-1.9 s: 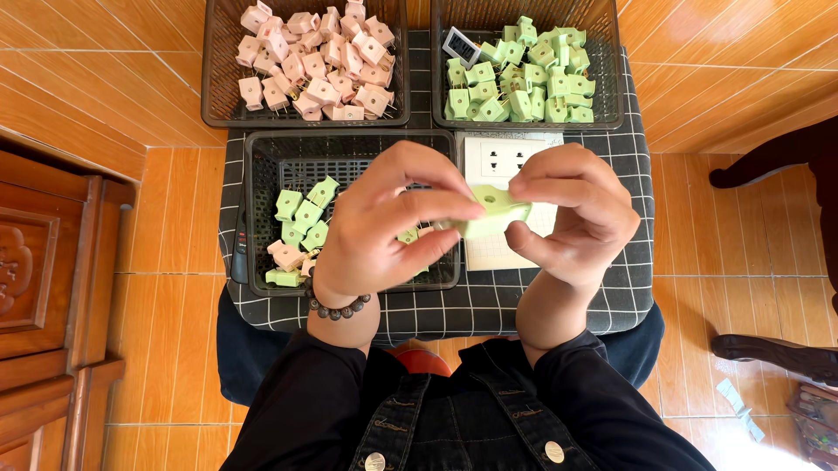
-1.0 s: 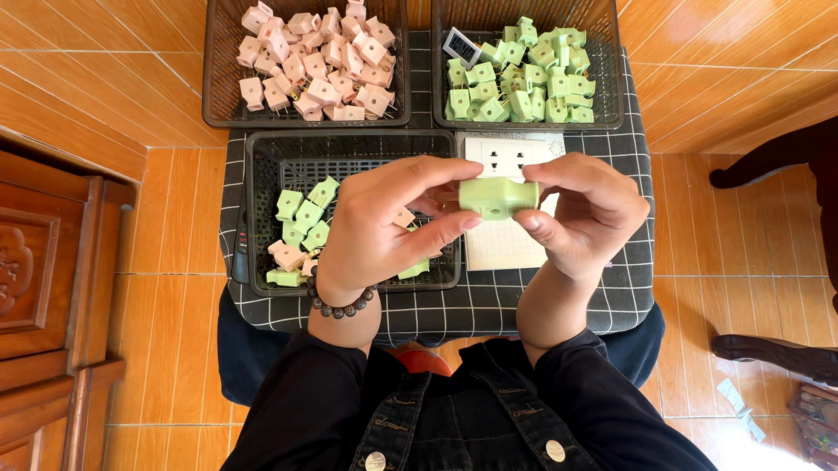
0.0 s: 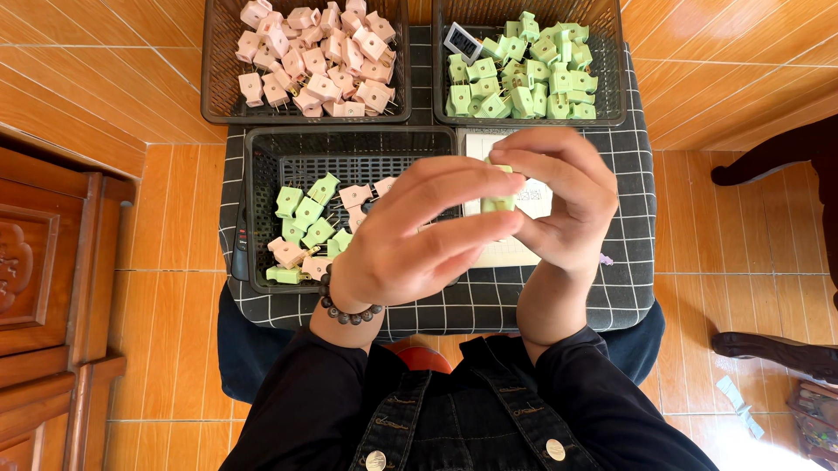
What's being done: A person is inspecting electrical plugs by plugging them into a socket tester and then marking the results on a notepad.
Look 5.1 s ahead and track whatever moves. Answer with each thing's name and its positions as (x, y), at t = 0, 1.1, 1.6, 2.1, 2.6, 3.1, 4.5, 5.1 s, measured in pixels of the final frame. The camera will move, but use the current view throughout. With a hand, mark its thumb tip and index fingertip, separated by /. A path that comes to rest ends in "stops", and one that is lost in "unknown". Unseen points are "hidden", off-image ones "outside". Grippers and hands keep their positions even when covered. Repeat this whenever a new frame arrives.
green electrical plug: (498, 188) (512, 212) (485, 213) (508, 192) (500, 199) (488, 215) (499, 150) (510, 144)
left hand: (496, 221)/(509, 215) (491, 225)/(496, 178) (483, 208)/(492, 198) (504, 224)/(495, 155) (489, 218)/(487, 166) (488, 243)/(495, 195) (488, 138)/(488, 137) (493, 155)/(489, 139)
right hand: (504, 209)/(498, 160) (523, 246)/(577, 182) (496, 200)/(499, 176) (500, 227)/(528, 170) (516, 231)/(524, 173) (495, 217)/(491, 171) (509, 163)/(532, 136) (502, 160)/(544, 127)

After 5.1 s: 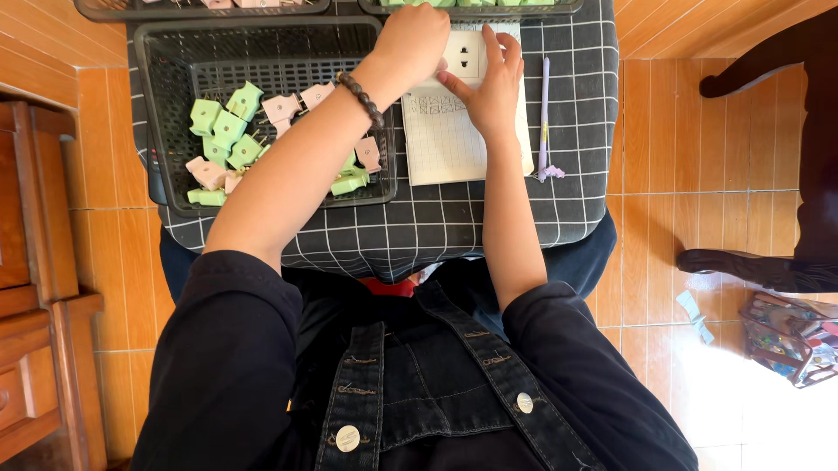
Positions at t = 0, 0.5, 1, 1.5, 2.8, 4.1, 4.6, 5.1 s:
green electrical plug: (444, 49) (453, 41) (471, 38) (488, 35) (462, 19) (472, 40) hidden hidden
left hand: (433, 66)/(427, 45) (449, 44)/(461, 46) (463, 33)/(471, 43) (473, 52)/(477, 21) (471, 37)/(455, 38) (482, 60)/(465, 21) outside (410, 259)/(423, 244)
right hand: (440, 71)/(486, 27) (440, 71)/(490, 25) (453, 82)/(486, 36) (449, 77)/(487, 48) (437, 70)/(487, 23) (449, 78)/(488, 27) (471, 75)/(512, 40) (535, 139)/(542, 147)

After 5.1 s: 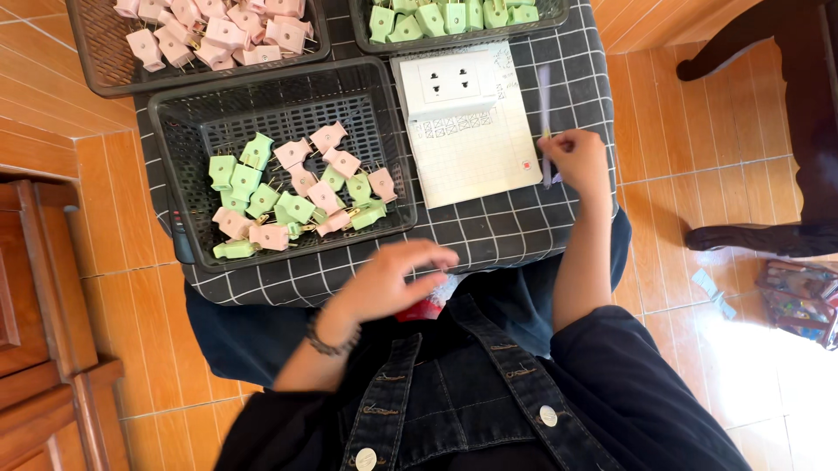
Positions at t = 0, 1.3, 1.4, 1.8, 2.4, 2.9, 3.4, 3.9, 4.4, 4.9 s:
purple pen with charm: (545, 124) (563, 138) (568, 137) (556, 131) (548, 131) (583, 122) (559, 118) (538, 133) stops
green electrical plug: (333, 178) (333, 178) (333, 178) (333, 178) (333, 178) (333, 178) (333, 178) (360, 176) (424, 171) (432, 134)
left hand: (446, 277)/(457, 260) (440, 254)/(447, 252) (441, 254)/(447, 251) (442, 253)/(448, 251) (442, 254)/(448, 252) (442, 257)/(450, 255) (319, 211)/(327, 213) (335, 177)/(320, 161) (406, 201)/(380, 165) (407, 176)/(384, 113)
right hand: (539, 141)/(547, 148) (522, 96)/(531, 99) (515, 91)/(528, 110) (501, 104)/(517, 122) (497, 107)/(513, 124) (520, 94)/(529, 111) (554, 147)/(583, 175) (542, 139)/(571, 164) (426, 203)/(429, 133) (445, 158)/(446, 104)

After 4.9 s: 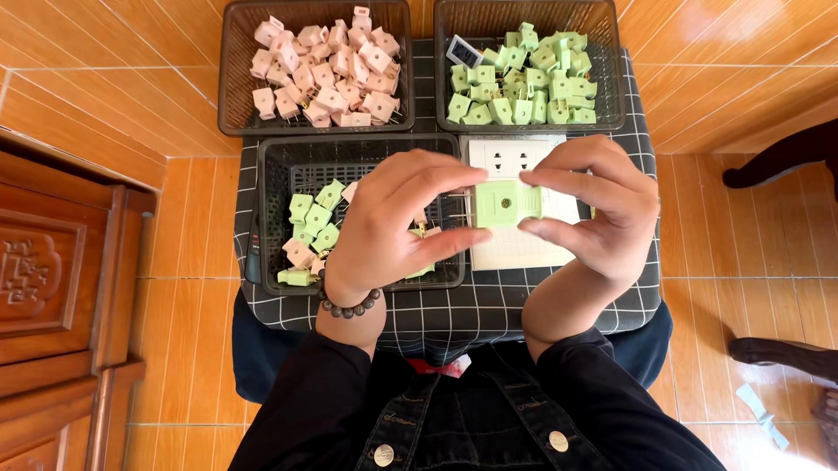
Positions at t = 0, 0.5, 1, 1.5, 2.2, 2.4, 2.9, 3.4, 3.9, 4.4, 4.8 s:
green electrical plug: (505, 203) (492, 205) (503, 223) (497, 225) (497, 222) (492, 216) (494, 208) stops
left hand: (491, 236)/(483, 184) (480, 207)/(476, 175) (485, 242)/(476, 212) (482, 241)/(492, 199) (478, 234)/(474, 199) (474, 222)/(471, 191) (484, 228)/(475, 194) (477, 224)/(471, 174) (450, 198)/(466, 206) (479, 226)/(484, 197) (494, 231)/(484, 172)
right hand: (522, 226)/(528, 182) (504, 238)/(516, 207) (534, 239)/(525, 209) (521, 247)/(523, 209) (522, 237)/(531, 194) (518, 236)/(531, 195) (512, 205)/(523, 171) (513, 229)/(532, 191) (501, 212)/(519, 189) (512, 206)/(481, 165) (508, 212)/(476, 193)

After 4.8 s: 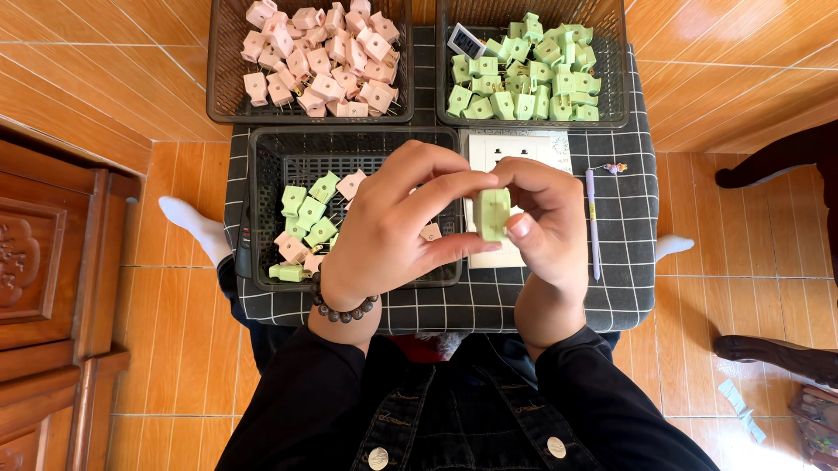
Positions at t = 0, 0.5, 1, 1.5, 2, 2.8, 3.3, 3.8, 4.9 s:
green electrical plug: (492, 213) (475, 203) (479, 210) (467, 197) (466, 202) (463, 202) (474, 200) (467, 206) (463, 205)
left hand: (499, 239)/(491, 177) (482, 210)/(474, 170) (489, 249)/(479, 182) (469, 209)/(469, 168) (484, 242)/(461, 179) (478, 238)/(460, 180) (475, 215)/(474, 171) (475, 232)/(463, 175) (475, 220)/(465, 181)
right hand: (516, 221)/(479, 197) (512, 244)/(510, 152) (506, 245)/(509, 177) (485, 222)/(492, 156) (502, 227)/(489, 183) (493, 228)/(486, 172) (482, 230)/(499, 178) (497, 228)/(498, 169) (491, 218)/(487, 163)

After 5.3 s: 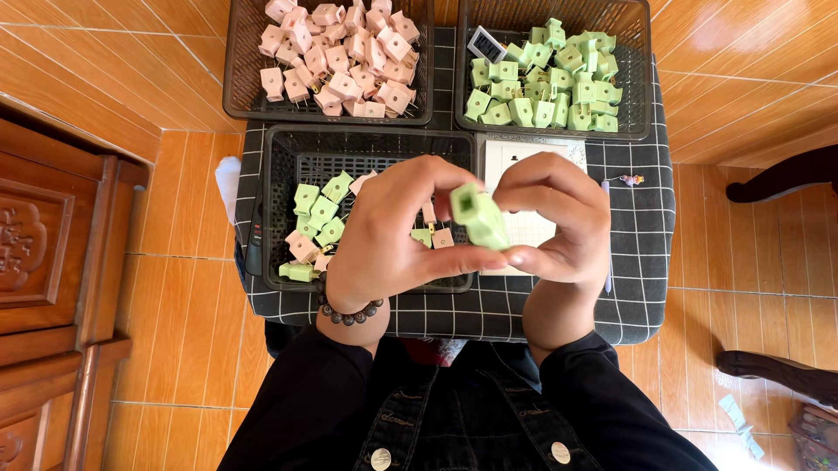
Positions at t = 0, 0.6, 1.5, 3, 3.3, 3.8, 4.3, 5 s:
green electrical plug: (479, 217) (490, 209) (514, 154) hidden hidden hidden (550, 149) hidden
left hand: (503, 262)/(477, 204) (487, 226)/(492, 187) (494, 145)/(500, 143) (521, 149)/(532, 157) (551, 142)/(559, 150) (524, 150)/(536, 156) (530, 144)/(553, 145) (525, 153)/(535, 154)
right hand: (510, 254)/(492, 203) (500, 218)/(535, 197) (521, 171)/(542, 144) (529, 179)/(554, 149) (543, 184)/(556, 157) (531, 179)/(553, 152) stops

